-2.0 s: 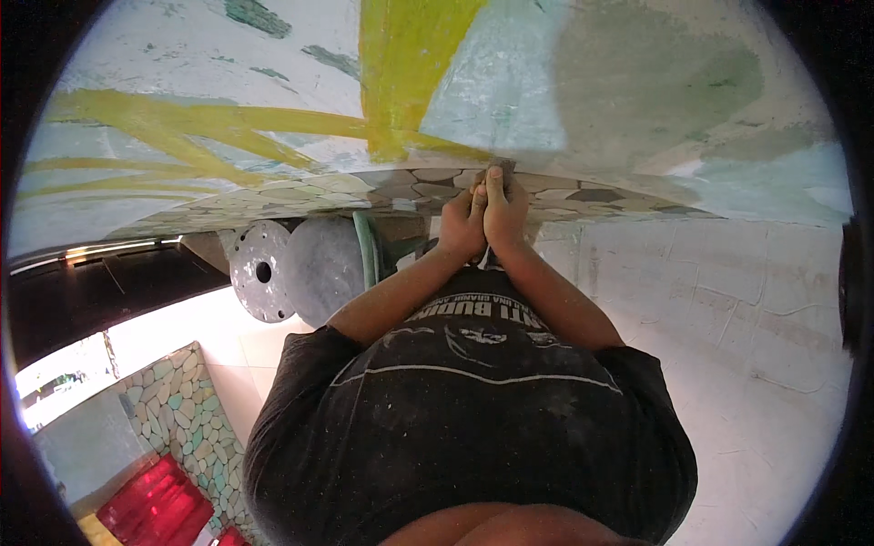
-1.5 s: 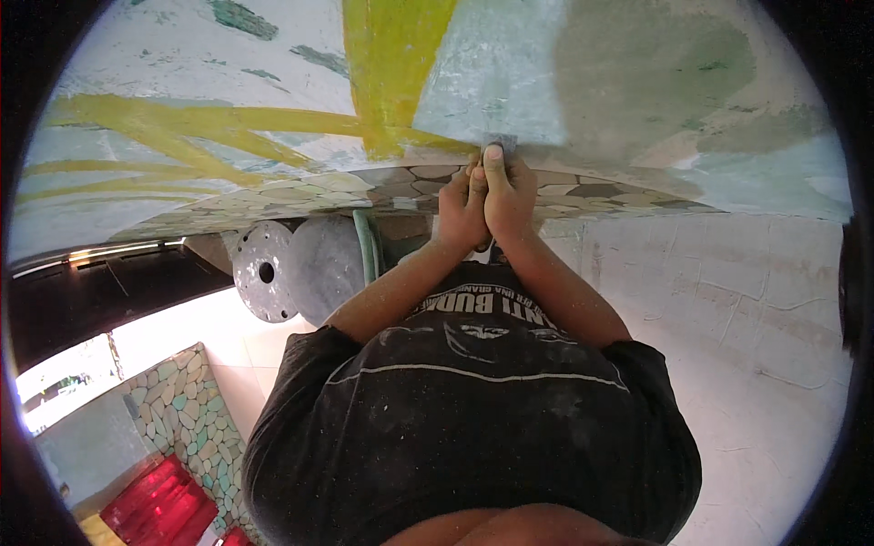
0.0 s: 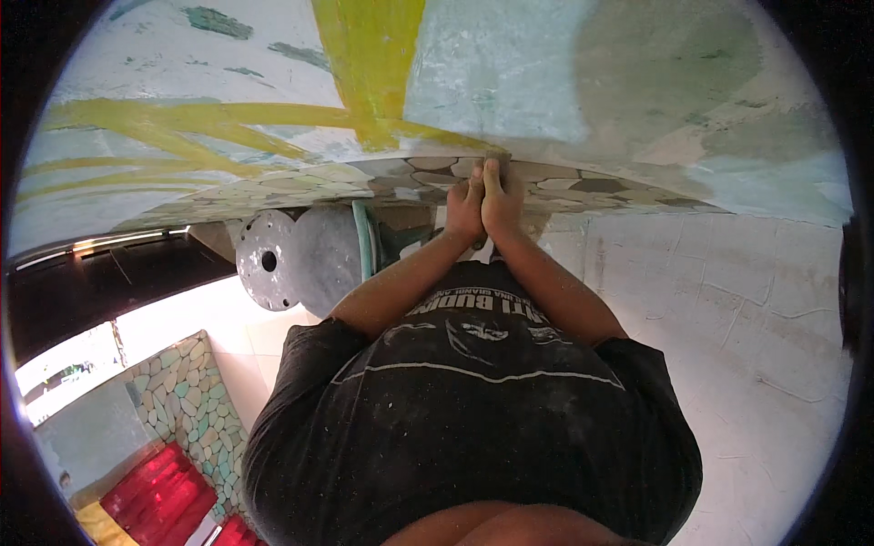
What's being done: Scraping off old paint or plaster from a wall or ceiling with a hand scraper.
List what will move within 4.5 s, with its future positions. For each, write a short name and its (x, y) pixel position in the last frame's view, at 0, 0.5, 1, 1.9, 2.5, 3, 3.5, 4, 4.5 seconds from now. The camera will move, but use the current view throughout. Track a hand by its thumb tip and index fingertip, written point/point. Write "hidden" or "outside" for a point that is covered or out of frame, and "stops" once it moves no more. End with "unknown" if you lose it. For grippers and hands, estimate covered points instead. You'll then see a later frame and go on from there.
metal scraper with yellow-black handle: (493, 167) (503, 169) (531, 150) (509, 151) (518, 139) (618, 155) (686, 81) (741, 90) (740, 90)
rolled tan sandpaper: hidden hidden hidden hidden hidden (482, 121) (388, 35) (382, 46) (372, 37)
left hand: (482, 175)/(485, 191) (485, 172)/(494, 191) (514, 168)/(518, 157) (496, 160)/(511, 158) (504, 154)/(515, 147) (499, 151)/(472, 92) (425, 76)/(370, 19) (393, 97)/(360, 18) (398, 87)/(314, 22)
right hand: (487, 163)/(481, 170) (502, 165)/(490, 173) (530, 147)/(512, 164) (515, 162)/(505, 157) (525, 149)/(511, 144) (611, 175)/(612, 111) (634, 102)/(692, 31) (677, 110)/(707, 32) (687, 116)/(708, 36)

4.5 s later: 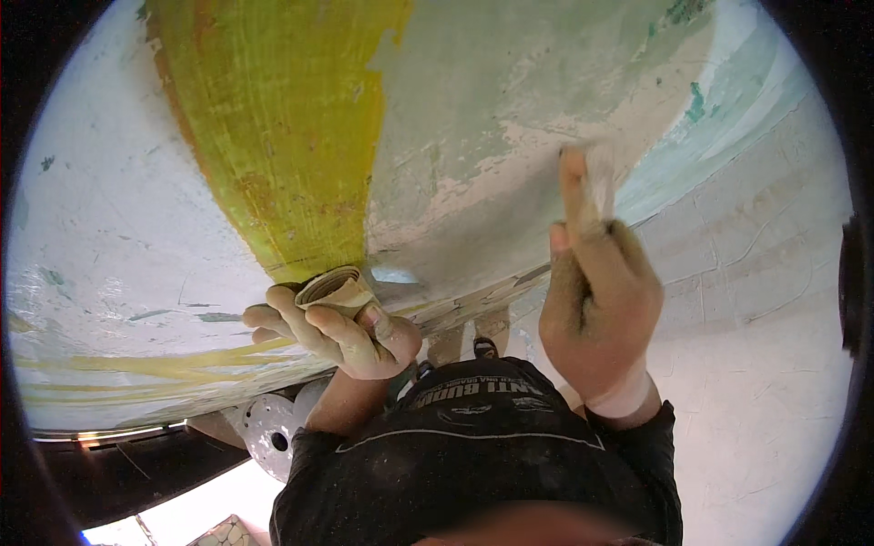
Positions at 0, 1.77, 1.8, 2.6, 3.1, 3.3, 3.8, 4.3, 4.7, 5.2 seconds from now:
metal scraper with yellow-black handle: (594, 198) (697, 120) (689, 124) (712, 98) outside (685, 109) (682, 50) (681, 31) (591, 175) (534, 277)
rolled tan sandpaper: (337, 295) (338, 297) (334, 296) (340, 295) (340, 292) (333, 299) (334, 299) (331, 297) (330, 303) (383, 339)
left hand: (366, 318)/(301, 306) (374, 311)/(332, 291) (372, 312)/(331, 291) (369, 318)/(342, 289) (366, 313)/(337, 290) (366, 315)/(334, 294) (364, 311)/(327, 291) (368, 292)/(331, 290) (360, 299)/(309, 296) (408, 344)/(338, 329)
right hand: (563, 243)/(557, 176) (665, 120)/(670, 33) (654, 131)/(661, 43) (682, 104)/(671, 17) unknown

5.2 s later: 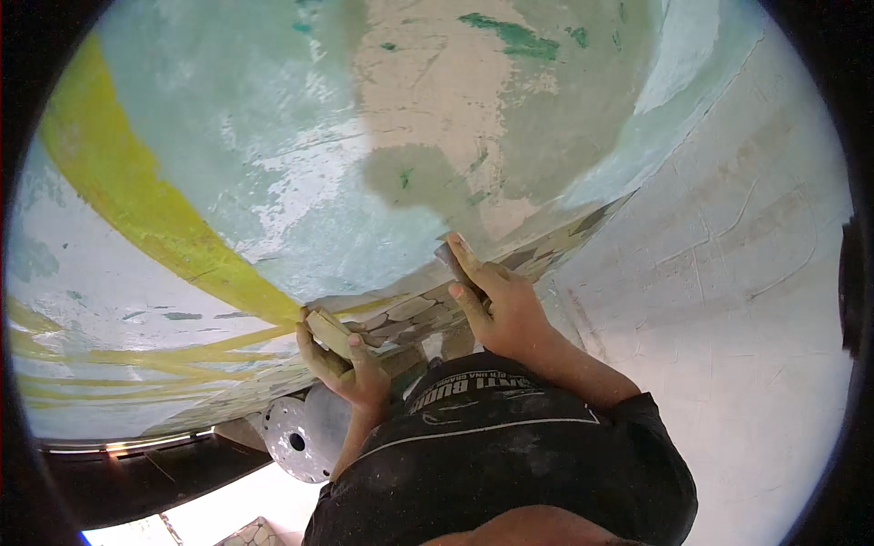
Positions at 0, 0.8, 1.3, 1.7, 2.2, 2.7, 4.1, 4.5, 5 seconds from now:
metal scraper with yellow-black handle: (457, 266) (494, 277) (516, 277) (545, 308) (616, 323) (649, 298) (666, 167) (663, 166) (665, 157)
rolled tan sandpaper: (332, 334) (399, 321) (428, 304) (464, 307) (540, 307) (579, 289) (585, 166) (601, 160) (587, 167)
left hand: (352, 338)/(294, 328) (413, 320)/(397, 304) (427, 297)/(430, 286) (463, 300)/(469, 295) (539, 288)/(548, 299) (583, 288)/(574, 274) (578, 183)/(578, 143) (593, 179)/(607, 143) (585, 195)/(592, 158)
right hand: (459, 290)/(455, 235) (492, 295)/(497, 269) (510, 292)/(517, 285) (536, 321)/(549, 308) (608, 334)/(617, 323) (643, 314)/(655, 285) (661, 174)/(667, 154) (656, 169)/(663, 150) (659, 162)/(665, 146)

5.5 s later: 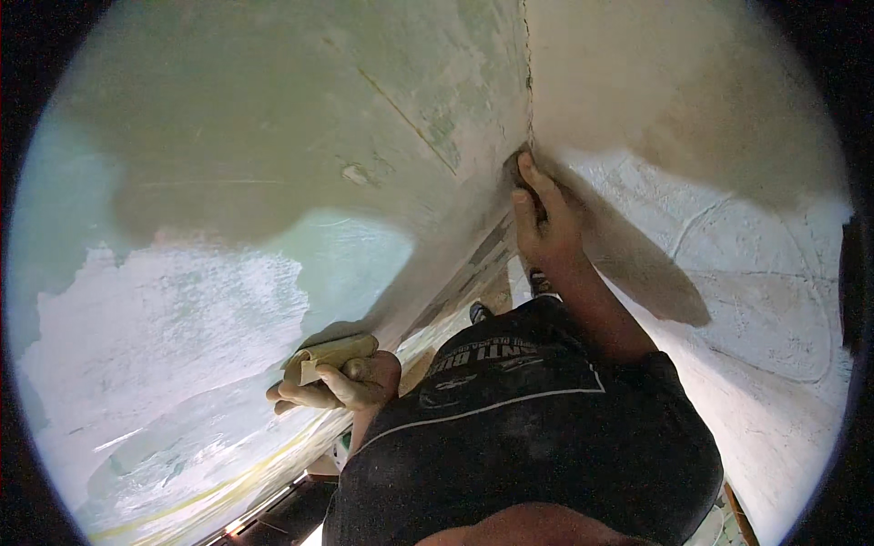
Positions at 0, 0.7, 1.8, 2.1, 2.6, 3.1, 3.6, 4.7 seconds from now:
metal scraper with yellow-black handle: (523, 182) (524, 175) (518, 168) (518, 180) (519, 151) (521, 173) (511, 138) (513, 179)
rolled tan sandpaper: (337, 354) (335, 357) (329, 356) (316, 371) (320, 371) (324, 374) (315, 383) (315, 373)
left hand: (353, 381)/(311, 379) (354, 367)/(312, 358) (352, 344)/(309, 367) (327, 355)/(285, 395) (362, 361)/(283, 392) (360, 356)/(289, 393) (376, 339)/(317, 382) (366, 343)/(297, 388)
right hand: (512, 187)/(516, 152) (513, 184)/(518, 148) (506, 178)/(509, 137) (505, 186)/(507, 147) (511, 169)/(517, 129) (508, 176)/(515, 135) (506, 161)/(514, 120) (508, 193)/(509, 158)

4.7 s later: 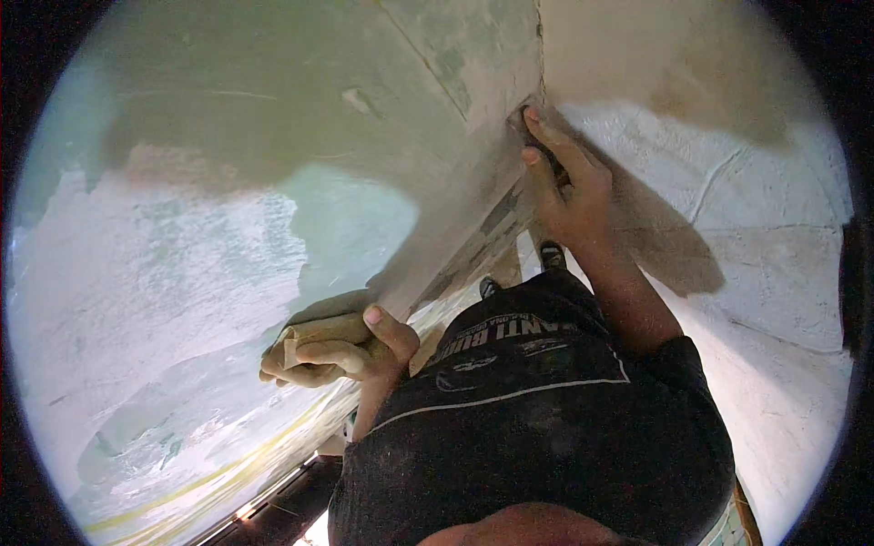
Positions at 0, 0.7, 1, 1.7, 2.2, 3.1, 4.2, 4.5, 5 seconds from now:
metal scraper with yellow-black handle: (535, 139) (532, 165) (530, 172) (534, 153) (530, 164) (532, 170) (535, 158) stops
left hand: (380, 304)/(304, 349) (374, 300)/(295, 349) (372, 304)/(293, 350) (366, 305)/(286, 342) (363, 307)/(284, 352) (370, 301)/(292, 350) stops
right hand: (530, 154)/(531, 118) (526, 176)/(528, 149) (525, 186)/(526, 163) (528, 162)/(532, 137) (523, 179)/(533, 145) (518, 197)/(542, 158) (524, 184)/(535, 182) (524, 185)/(538, 168) (528, 185)/(543, 175)

